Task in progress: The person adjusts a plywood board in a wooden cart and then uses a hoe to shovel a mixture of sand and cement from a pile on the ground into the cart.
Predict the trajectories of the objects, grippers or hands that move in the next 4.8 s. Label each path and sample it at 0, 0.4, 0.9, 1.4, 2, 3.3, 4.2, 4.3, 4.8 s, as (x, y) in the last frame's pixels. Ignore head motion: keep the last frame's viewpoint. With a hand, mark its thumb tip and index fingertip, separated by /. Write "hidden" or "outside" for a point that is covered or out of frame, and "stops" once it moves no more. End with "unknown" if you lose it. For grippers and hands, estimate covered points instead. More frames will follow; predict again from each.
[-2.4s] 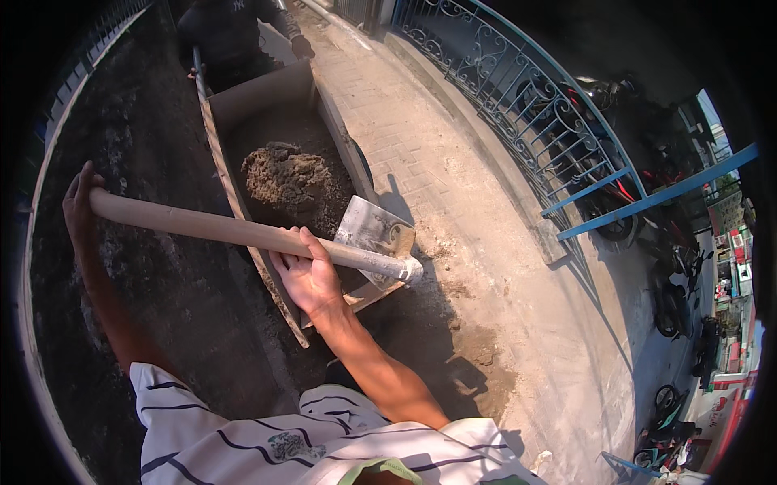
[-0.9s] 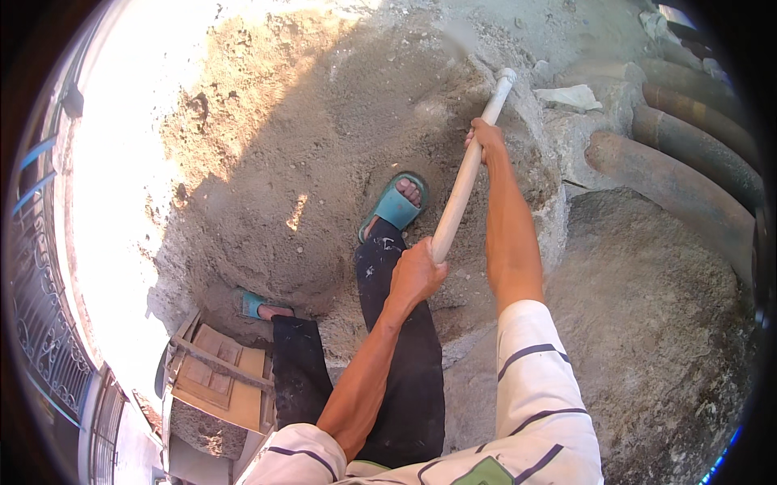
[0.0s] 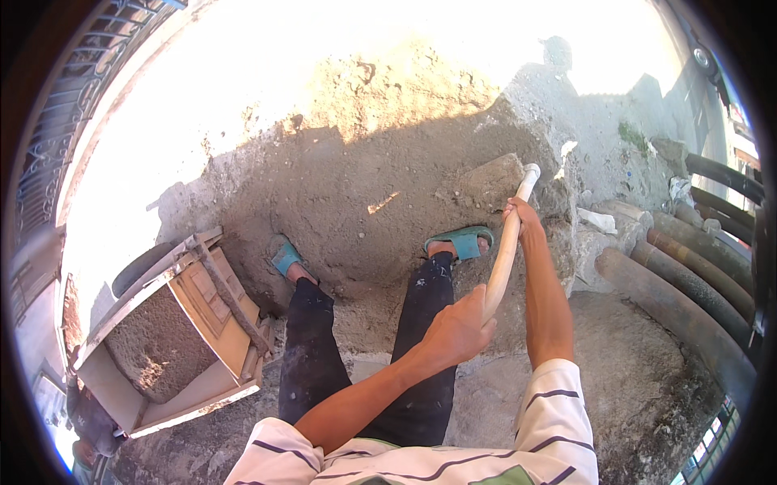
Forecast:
hoe with wooden handle and metal blade: (509, 236) (259, 361) (181, 422) (502, 181) (457, 224) (171, 415) (461, 144) (456, 150) (409, 229)
left hand: (490, 323)/(480, 294) (216, 466)/(205, 445) outside (435, 283)/(425, 267) (435, 289)/(427, 279) outside (435, 209)/(431, 200) (427, 218)/(422, 210) (388, 293)/(383, 285)
right hand: (508, 198)/(511, 203) (299, 280)/(302, 284) (160, 432)/(165, 427) (518, 139)/(518, 143) (454, 198)/(453, 203) (157, 403)/(161, 399) (455, 135)/(454, 142) (450, 141)/(449, 150) (403, 215)/(402, 223)

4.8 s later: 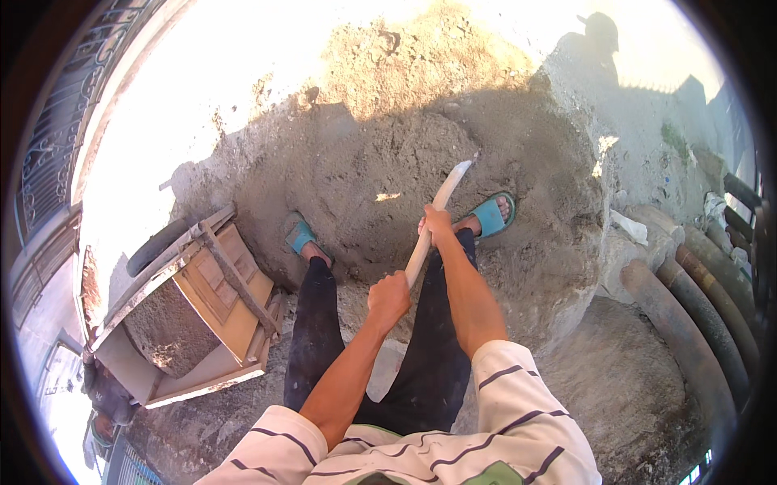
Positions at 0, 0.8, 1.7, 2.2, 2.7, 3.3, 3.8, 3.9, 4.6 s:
hoe with wooden handle and metal blade: (431, 222) (286, 356) (203, 353) (423, 393) (534, 154) (494, 60) (428, 162) (413, 188) (511, 7)
left hand: (402, 293)/(397, 283) (203, 452)/(203, 442) (182, 375)/(181, 369) (241, 398)/(249, 381) (413, 229)/(414, 207) (484, 103)/(481, 98) (366, 249)/(365, 244) (346, 284)/(344, 277) (482, 20)/(476, 20)
right hand: (425, 203)/(425, 212) (375, 239)/(370, 249) (220, 304)/(230, 300) (535, 348)/(529, 357) (551, 131)/(550, 136) (499, 54)/(496, 59) (404, 175)/(408, 183) (381, 208)/(386, 213) outside

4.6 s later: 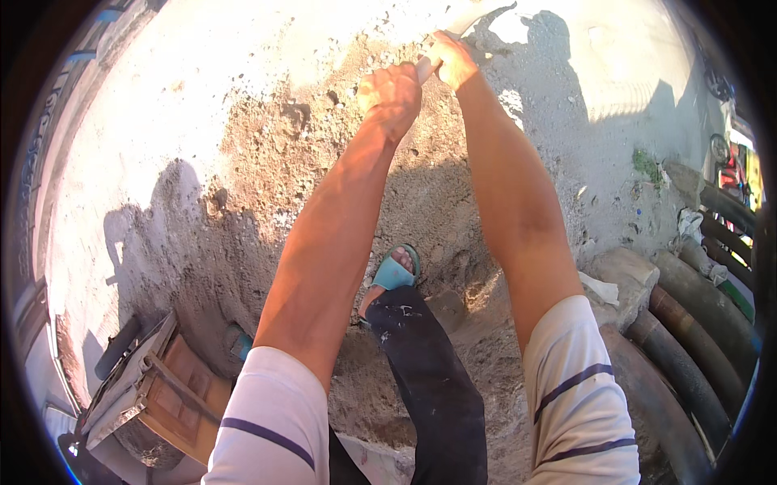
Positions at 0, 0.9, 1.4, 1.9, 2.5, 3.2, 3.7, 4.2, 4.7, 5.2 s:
hoe with wooden handle and metal blade: (439, 53) (308, 346) (242, 234) (282, 323) (256, 310) (296, 397) outside outside (226, 385) (271, 317)
left hand: (395, 87)/(387, 86) (305, 445)/(299, 440) (265, 351)/(257, 345) (306, 427)/(298, 423) (289, 419)/(290, 404) outside/(313, 484) outside outside (265, 482)/(259, 464) (306, 412)/(298, 406)
right hand: (415, 40)/(416, 41) (293, 375)/(300, 374) (238, 251)/(247, 252) (279, 291)/(290, 291) (249, 265)/(252, 265) (295, 345)/(300, 347) (223, 401)/(233, 408) outside (210, 290)/(218, 282) (264, 309)/(275, 314)

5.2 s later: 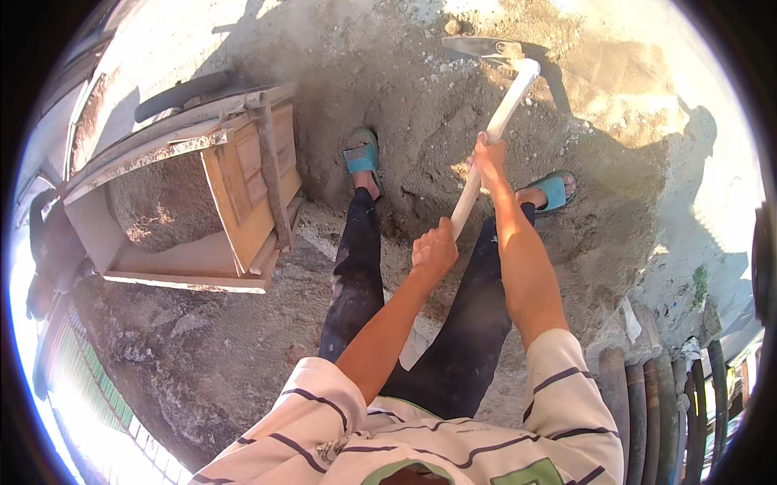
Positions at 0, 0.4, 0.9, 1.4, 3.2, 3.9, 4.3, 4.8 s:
hoe with wooden handle and metal blade: (489, 143) (447, 228) (393, 273) (104, 314) (470, 224) (346, 317) (121, 316) (241, 243)
left hand: (447, 242)/(441, 233) (428, 311)/(419, 297) (297, 389)/(293, 367) (96, 403)/(86, 398) (446, 311)/(439, 299) (241, 433)/(231, 410) unknown
right hand: (475, 132)/(476, 143) (439, 215)/(443, 223) (475, 184)/(469, 192) (99, 298)/(106, 293) (470, 196)/(472, 199) (451, 179)/(456, 199) (106, 299)/(117, 290) (274, 132)/(293, 128)

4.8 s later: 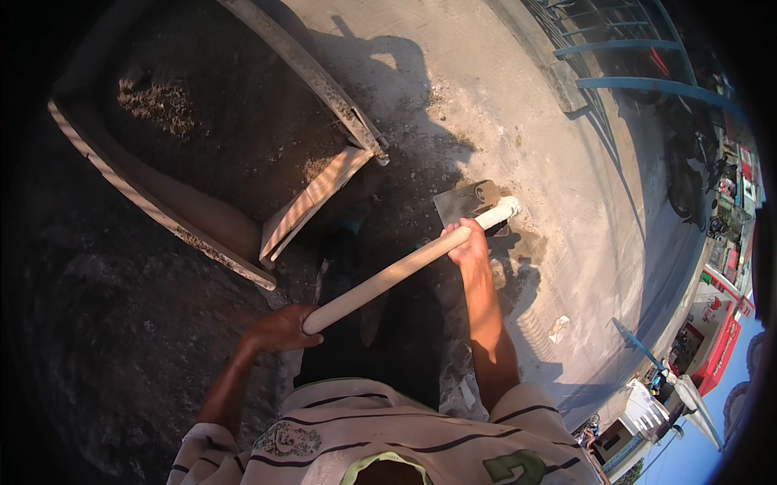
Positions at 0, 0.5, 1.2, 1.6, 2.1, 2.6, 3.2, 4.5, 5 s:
hoe with wooden handle and metal blade: (425, 256) (425, 181) (395, 220) (445, 265) (347, 300) (127, 260) (447, 223) (407, 244) (440, 297)
left hand: (315, 333)/(317, 313) (415, 222)/(403, 202) (403, 267)/(389, 240) (436, 333)/(434, 295) (134, 376)/(142, 331) unknown
right hand: (462, 217)/(460, 220) (418, 162)/(417, 164) (382, 209)/(380, 212) (451, 239)/(443, 243) (449, 247)/(440, 254) (214, 202)/(207, 196) (446, 200)/(447, 202) (402, 235)/(397, 239) (484, 261)/(479, 270)

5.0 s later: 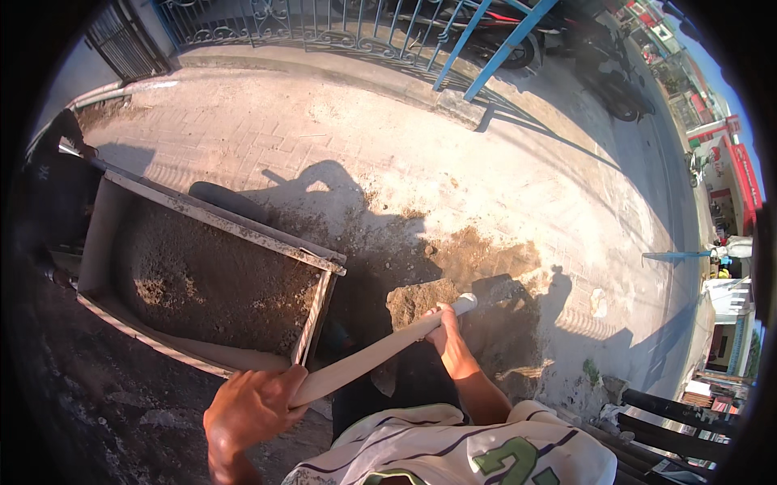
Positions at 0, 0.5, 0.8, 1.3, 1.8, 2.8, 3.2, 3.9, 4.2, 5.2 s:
hoe with wooden handle and metal blade: (391, 346) (188, 338) (350, 329) (429, 272) (403, 335) (408, 363) (131, 323) (467, 369) (491, 387) (490, 394)
right hand: (440, 302)/(439, 311) (189, 320)/(190, 319) (366, 286)/(370, 288) (419, 266)/(420, 268) (392, 339)/(398, 339) (430, 322)/(435, 328) (191, 271)/(182, 279) (480, 352)/(475, 356) (486, 377)/(484, 383) (483, 389)/(481, 391)

